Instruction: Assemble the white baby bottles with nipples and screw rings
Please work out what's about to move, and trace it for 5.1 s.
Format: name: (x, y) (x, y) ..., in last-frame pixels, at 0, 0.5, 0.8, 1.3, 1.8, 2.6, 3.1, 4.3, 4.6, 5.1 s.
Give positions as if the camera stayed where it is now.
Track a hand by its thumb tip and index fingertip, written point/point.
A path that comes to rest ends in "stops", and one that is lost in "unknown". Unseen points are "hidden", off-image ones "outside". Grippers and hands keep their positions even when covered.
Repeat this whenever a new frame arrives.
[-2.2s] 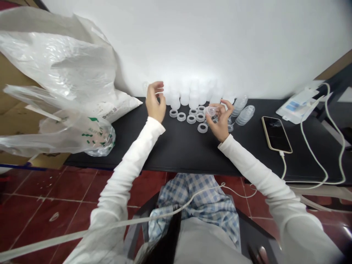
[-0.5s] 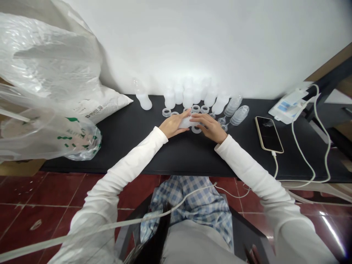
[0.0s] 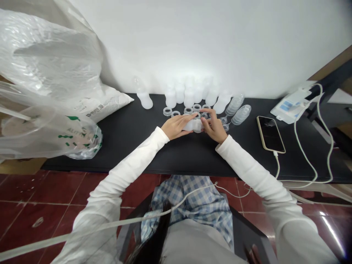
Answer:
right hand: (200, 120)/(199, 111) (194, 129)/(192, 123) (200, 122)/(204, 129) (193, 128)/(194, 118) (197, 120)/(201, 128) (192, 129)/(196, 124) (197, 130)/(193, 115) (193, 125)/(200, 121) (197, 115)/(205, 123) (194, 129)/(196, 116)

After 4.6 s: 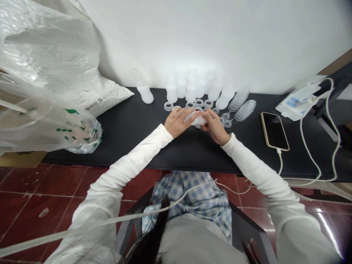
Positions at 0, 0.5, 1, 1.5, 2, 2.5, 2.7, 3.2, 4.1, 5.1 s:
white baby bottle: (193, 120) (191, 118) (189, 117) (188, 114) (188, 114) (190, 121) (189, 119) (187, 117) (152, 96) (153, 98)
screw ring with nipple: (202, 120) (200, 115) (199, 117) (197, 111) (198, 112) (198, 120) (197, 118) (196, 117) (148, 86) (149, 87)
clear bottle cap: (250, 106) (250, 106) (250, 106) (249, 105) (209, 112) (204, 120) (202, 118) (201, 116) (145, 81) (146, 81)
left hand: (192, 121)/(199, 112) (193, 123)/(192, 109) (190, 121)/(195, 111) (191, 119)/(189, 104) (191, 120)/(191, 106) (193, 127)/(195, 113) (193, 123)/(194, 110) (191, 123)/(191, 110) (156, 96)/(145, 93) (174, 106)/(170, 103)
right hand: (199, 110)/(208, 118) (196, 125)/(198, 111) (198, 126)/(200, 116) (243, 97)/(247, 99) (204, 115)/(204, 107) (197, 112)/(199, 121) (203, 104)/(199, 117) (197, 105)/(200, 117) (212, 109)/(209, 108) (212, 126)/(211, 122)

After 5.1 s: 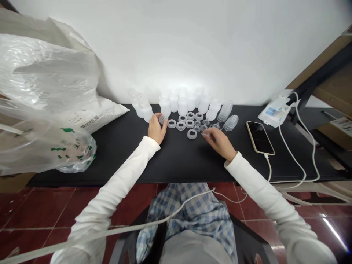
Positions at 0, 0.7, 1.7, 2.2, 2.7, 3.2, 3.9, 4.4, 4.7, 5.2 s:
white screw ring: (162, 120) (186, 124) (188, 125) (190, 126) (188, 126) (188, 125) (188, 126) (189, 126) (188, 124) (188, 123)
clear silicone nipple: (205, 133) (191, 126) (189, 126) (190, 126) (189, 127) (189, 127) (188, 128) (190, 128) (189, 126) (190, 121)
left hand: (167, 120)/(164, 117) (183, 121)/(185, 120) (191, 127)/(187, 124) (192, 128)/(187, 123) (191, 126)/(186, 125) (191, 126)/(185, 126) (190, 128)/(184, 125) (191, 128)/(185, 126) (186, 125)/(183, 124) (174, 114)/(163, 105)
right hand: (204, 136)/(203, 133) (188, 124)/(191, 125) (188, 126)/(190, 124) (187, 128)/(188, 124) (188, 127)/(187, 124) (188, 126)/(185, 127) (188, 128)/(184, 123) (188, 127)/(187, 123) (188, 128)/(187, 117) (190, 124)/(191, 119)

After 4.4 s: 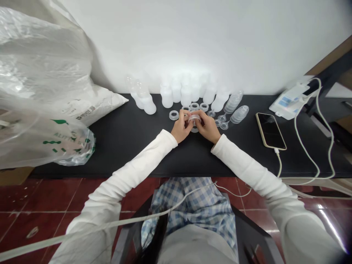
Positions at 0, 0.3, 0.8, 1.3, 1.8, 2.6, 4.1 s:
white baby bottle: (167, 98) (167, 98) (167, 97) (176, 102) (182, 120) (183, 117) (188, 120)
white screw ring: (194, 117) (193, 115) (193, 113) (198, 109) (196, 116) (195, 116) (200, 118)
clear silicone nipple: (194, 120) (193, 117) (195, 112) (200, 111) (200, 116) (201, 116) (205, 118)
left hand: (195, 120)/(189, 117) (190, 116)/(186, 116) (177, 104)/(164, 94) (179, 107)/(175, 95) (183, 127)/(186, 110) (181, 122)/(186, 111) (185, 124)/(192, 113)
right hand: (192, 119)/(191, 114) (192, 120)/(191, 108) (194, 116)/(195, 109) (198, 112)/(197, 106) (201, 116)/(197, 119) (196, 123)/(197, 109) (195, 123)/(198, 118)

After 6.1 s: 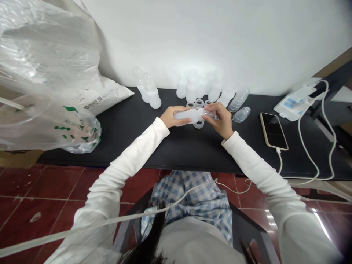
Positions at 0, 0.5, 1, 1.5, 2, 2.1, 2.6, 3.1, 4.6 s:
white baby bottle: (188, 116) (192, 117) (193, 115) (168, 99) (168, 96) (167, 94) (160, 91) (168, 92) (161, 93)
white screw ring: (200, 114) (203, 117) (204, 114) (168, 87) (168, 85) (166, 84) (158, 81) (176, 95) (159, 82)
clear silicone nipple: (206, 114) (191, 101) (179, 90) (168, 81) (167, 77) (166, 76) (157, 73) (182, 98) (158, 74)
clear bottle cap: (209, 114) (210, 117) (209, 114) (168, 81) (167, 78) (166, 77) (157, 74) (181, 98) (158, 74)
white screw ring: (180, 109) (180, 109) (180, 109) (180, 109) (180, 109) (180, 109) (180, 109) (180, 109) (172, 122)
left hand: (193, 122)/(194, 109) (194, 125)/(196, 111) (193, 121)/(193, 107) (172, 101)/(164, 95) (172, 101)/(166, 95) (170, 100)/(164, 93) (166, 95)/(153, 83) (164, 101)/(167, 87) (172, 118)/(173, 109)
right hand: (202, 116)/(205, 112) (212, 100)/(208, 116) (210, 106)/(204, 111) (201, 116)/(198, 117) (213, 112)/(216, 113) (214, 114)/(217, 114) (219, 121)/(219, 117) (221, 118)/(220, 116) (212, 109)/(208, 106)

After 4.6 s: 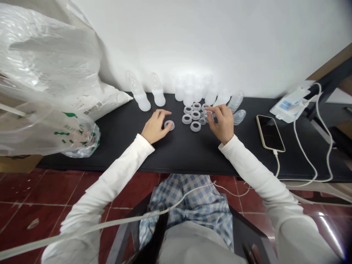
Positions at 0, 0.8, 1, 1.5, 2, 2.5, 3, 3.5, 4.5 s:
white screw ring: (169, 125) (189, 111) (194, 113) (194, 116) stops
clear silicone nipple: (213, 116) (195, 112) (196, 113) (194, 116) (194, 117) stops
left hand: (170, 121)/(171, 113) (191, 107)/(189, 107) (193, 115)/(192, 109) (193, 117)/(190, 112) (195, 117)/(191, 113) stops
right hand: (208, 112)/(205, 109) (195, 111)/(194, 107) (195, 112)/(198, 106) (191, 118)/(193, 112) (193, 118)/(192, 113) stops

